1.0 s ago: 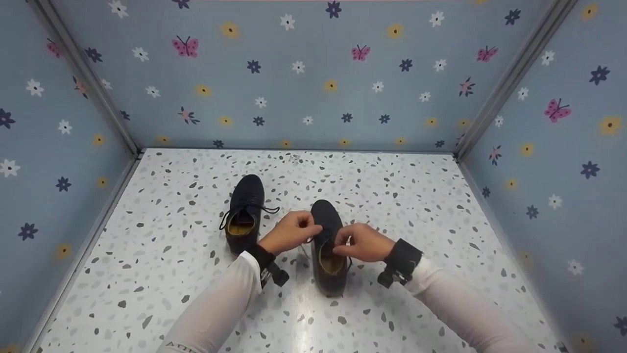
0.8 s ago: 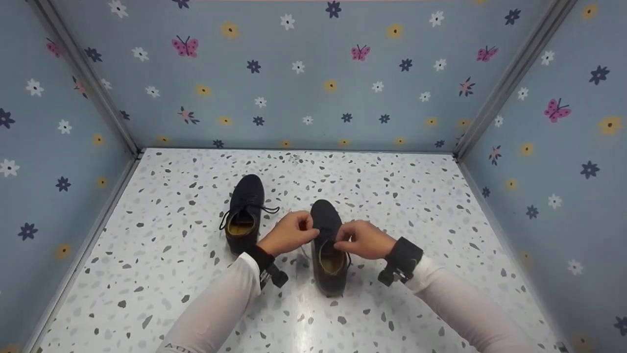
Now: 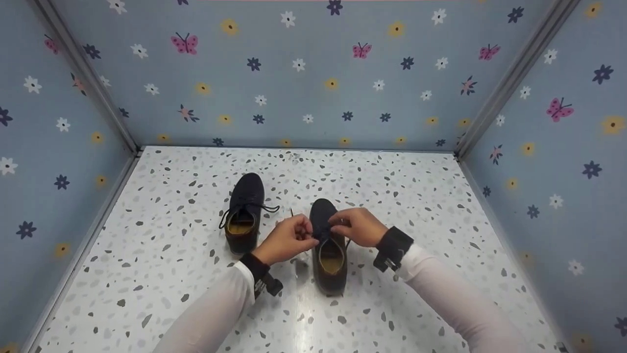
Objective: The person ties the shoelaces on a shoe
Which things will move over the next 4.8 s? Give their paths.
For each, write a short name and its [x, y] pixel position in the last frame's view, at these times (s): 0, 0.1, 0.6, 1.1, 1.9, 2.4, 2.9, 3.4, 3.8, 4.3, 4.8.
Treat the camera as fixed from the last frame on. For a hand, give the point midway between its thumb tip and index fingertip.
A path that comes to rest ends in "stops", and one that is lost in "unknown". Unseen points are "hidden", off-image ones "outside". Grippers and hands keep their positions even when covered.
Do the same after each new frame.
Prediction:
left hand: [307, 234] [308, 235] [308, 234] [312, 237] [314, 239] [309, 218] [320, 222] [319, 223] [316, 222] stops
right hand: [323, 223] [321, 221] [324, 226] [327, 225] [326, 225] [326, 225] [328, 226] [327, 226] [333, 224] [324, 241] [336, 226]

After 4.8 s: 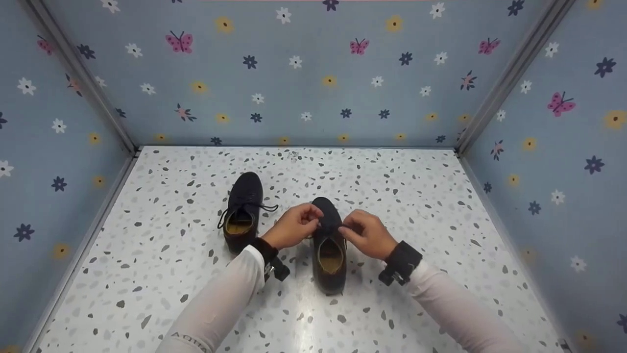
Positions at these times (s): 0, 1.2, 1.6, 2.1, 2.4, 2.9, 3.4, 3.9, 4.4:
right hand: [335, 225] [353, 219] [348, 223] [352, 217] [352, 212] [352, 208] stops

